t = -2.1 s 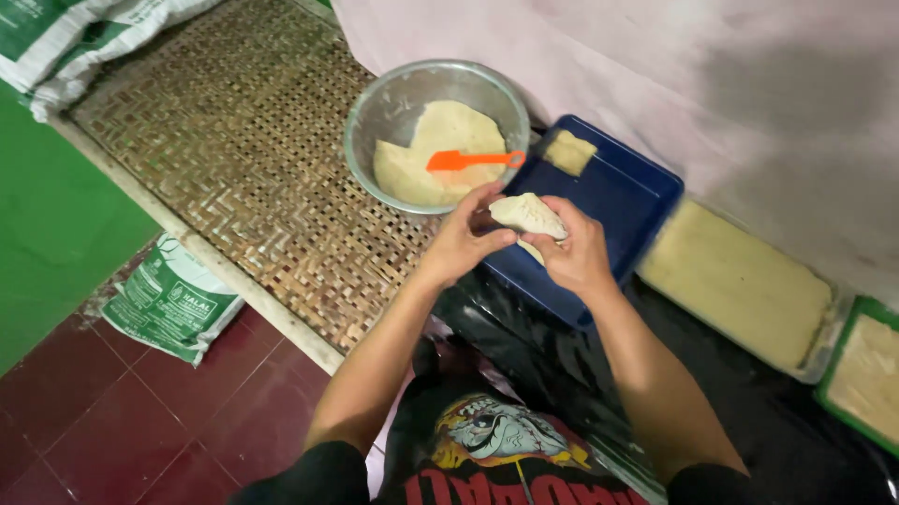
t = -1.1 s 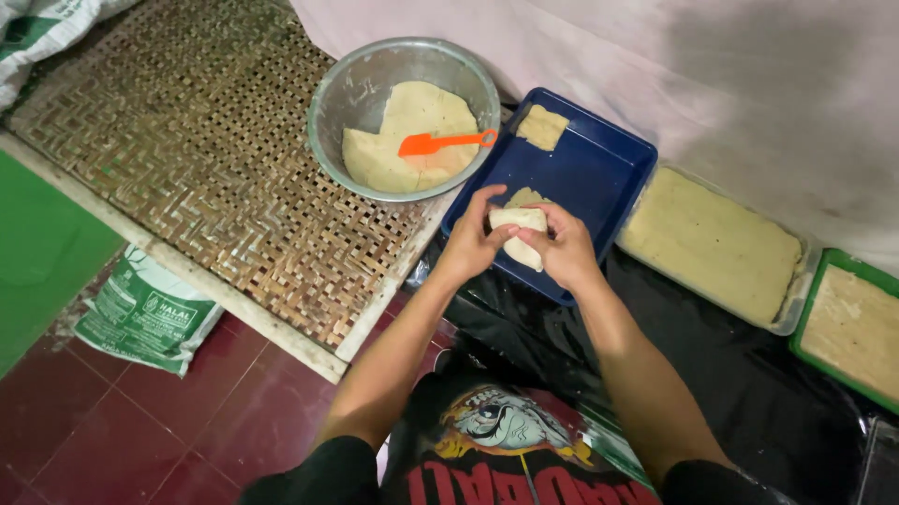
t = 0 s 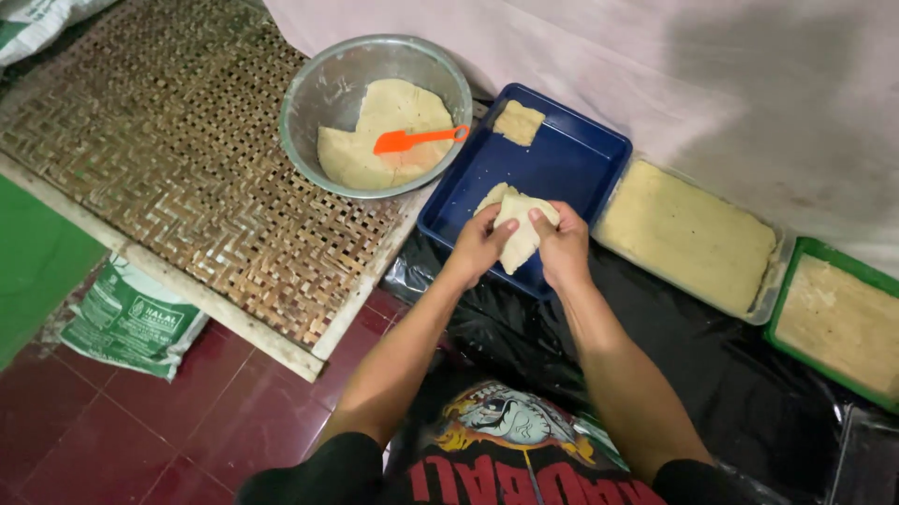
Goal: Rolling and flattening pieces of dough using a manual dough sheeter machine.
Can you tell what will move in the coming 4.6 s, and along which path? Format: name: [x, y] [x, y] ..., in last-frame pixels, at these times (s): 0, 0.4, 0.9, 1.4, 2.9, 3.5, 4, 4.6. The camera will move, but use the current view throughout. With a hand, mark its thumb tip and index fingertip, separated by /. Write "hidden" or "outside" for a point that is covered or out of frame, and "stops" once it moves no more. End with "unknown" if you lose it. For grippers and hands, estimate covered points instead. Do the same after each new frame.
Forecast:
large pale dough piece: [523, 227] [534, 231] [533, 224] [539, 200] [515, 172] [546, 161] [547, 164] [527, 200]
small flat dough piece: [496, 198] [496, 198] [496, 198] [496, 198] [496, 198] [502, 200] [509, 221] [522, 168]
left hand: [518, 221]/[516, 206] [535, 225]/[535, 212] [521, 237]/[515, 218] [509, 212]/[501, 192] [480, 189]/[474, 173] [493, 206]/[483, 184] [498, 219]/[486, 202] [519, 177]/[516, 187]
right hand: [532, 210]/[536, 205] [530, 220]/[537, 204] [550, 207]/[555, 204] [553, 196]/[565, 180] [531, 157]/[538, 146] [569, 154]/[577, 150] [571, 157]/[580, 153] [534, 187]/[535, 185]

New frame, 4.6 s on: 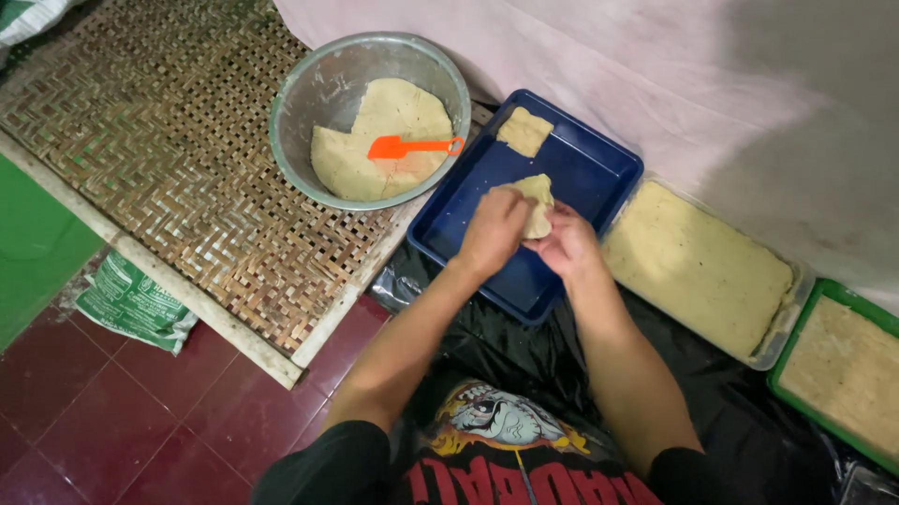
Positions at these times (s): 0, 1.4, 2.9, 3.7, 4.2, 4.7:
large pale dough piece: [539, 217] [525, 222] [522, 240] [530, 239] [533, 242] [543, 244]
left hand: [531, 198]/[527, 207] [518, 219]/[496, 199] [523, 238]/[516, 209] [524, 230]/[518, 208] [533, 239]/[528, 210] [530, 255]/[529, 228]
right hand: [548, 204]/[548, 202] [546, 207]/[548, 199] [533, 228]/[547, 198] [547, 220]/[547, 214] [539, 232]/[556, 206] [562, 219]/[569, 212]

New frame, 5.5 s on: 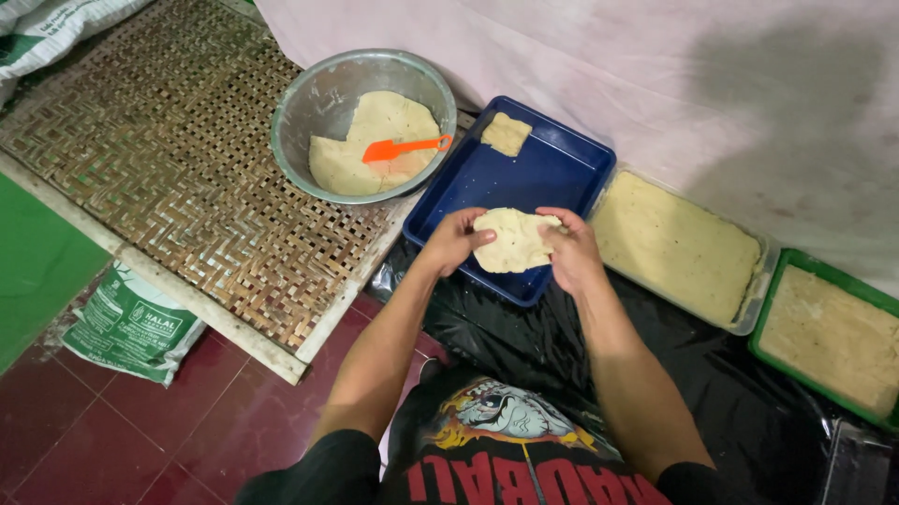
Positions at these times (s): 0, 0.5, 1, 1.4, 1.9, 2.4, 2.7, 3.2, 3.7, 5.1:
large pale dough piece: [514, 240] [509, 245] [502, 247] [504, 229] [511, 221] [525, 215] [515, 215] [523, 235] [522, 248] [533, 222]
left hand: [498, 236]/[496, 216] [503, 228]/[502, 210] [504, 212]/[502, 196] [487, 213]/[486, 199] [486, 210]/[487, 201] [515, 240]/[502, 192] [542, 254]/[501, 187] [524, 247]/[506, 214] [525, 253]/[505, 220] [518, 189]/[510, 187]
right hand: [538, 226]/[541, 209] [518, 233]/[523, 229] [516, 222]/[513, 224] [529, 215]/[527, 204] [525, 233]/[539, 220] [518, 244]/[544, 204] [534, 245]/[524, 213] [521, 218]/[531, 175] [507, 221]/[522, 219] [538, 179]/[536, 199]

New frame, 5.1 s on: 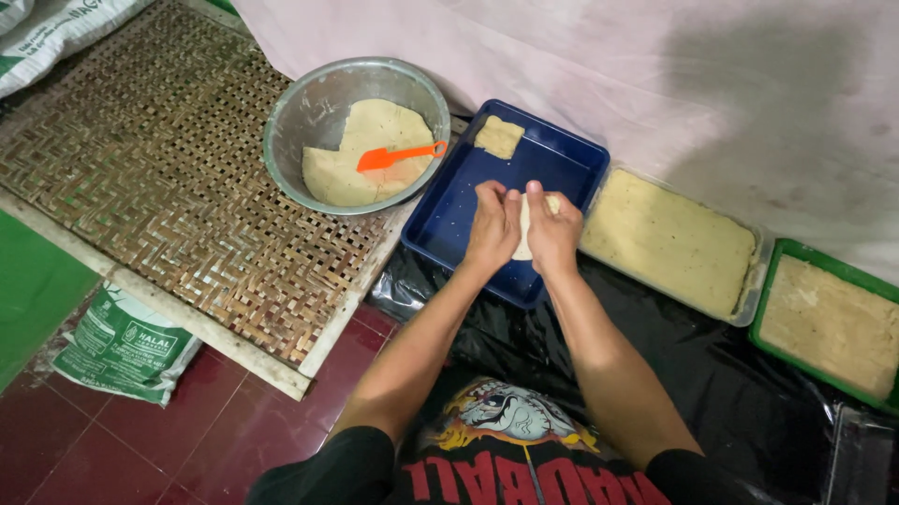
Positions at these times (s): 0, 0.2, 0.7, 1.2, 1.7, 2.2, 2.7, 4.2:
large pale dough piece: [527, 226] [536, 220] [524, 214] [529, 199] [534, 218] [528, 221] [519, 228] [527, 213]
left hand: [512, 193]/[503, 191] [508, 186]/[512, 184] [539, 203]/[509, 199] [531, 195]/[519, 193] [511, 181]/[519, 196] [508, 184]/[526, 160] [502, 186]/[522, 203] [513, 182]/[516, 205]
right hand: [531, 183]/[529, 203] [550, 172]/[548, 200] [561, 182]/[544, 183] [541, 193]/[557, 179] [555, 182]/[542, 207] [560, 194]/[556, 169] [545, 196]/[545, 169] [552, 231]/[578, 158]

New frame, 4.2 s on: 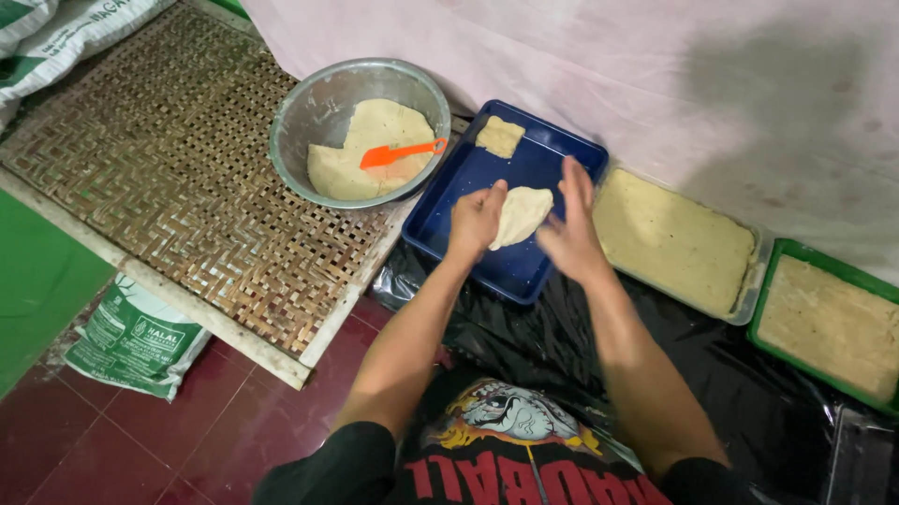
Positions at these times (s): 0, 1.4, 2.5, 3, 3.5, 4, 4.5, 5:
large pale dough piece: [520, 216] [515, 239] [561, 246] [560, 241] [529, 230] [552, 240] [531, 217] [537, 213]
left hand: [506, 187]/[509, 209] [503, 236]/[500, 225] [541, 240]/[527, 230] [546, 241]/[544, 213] [538, 235]/[528, 223] [523, 221]/[521, 206] [527, 206]/[524, 209] [528, 198]/[522, 198]
right hand: [544, 233]/[566, 161] [520, 259]/[518, 201] [587, 203]/[561, 217] [580, 192]/[566, 203] [550, 206]/[563, 182] [586, 188]/[566, 211] [561, 193]/[533, 198] [537, 203]/[532, 209]

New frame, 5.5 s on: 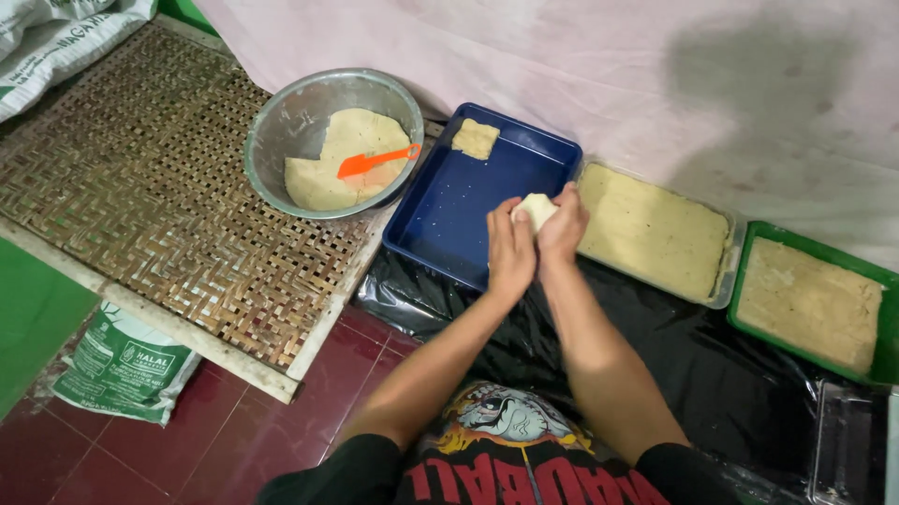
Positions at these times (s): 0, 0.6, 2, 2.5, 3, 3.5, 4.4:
large pale dough piece: [535, 212] [518, 239] [518, 243] [524, 244] [519, 260] [610, 345] outside
left hand: [521, 217]/[520, 204] [511, 197]/[510, 206] [502, 200]/[503, 222] [517, 209]/[520, 216] [511, 215]/[509, 241] [612, 365]/[629, 331] outside/[886, 494]
right hand: [570, 185]/[548, 205] [539, 188]/[527, 213] [548, 192]/[522, 217] [557, 186]/[539, 219] [550, 225]/[538, 242] [701, 328]/[653, 347] outside

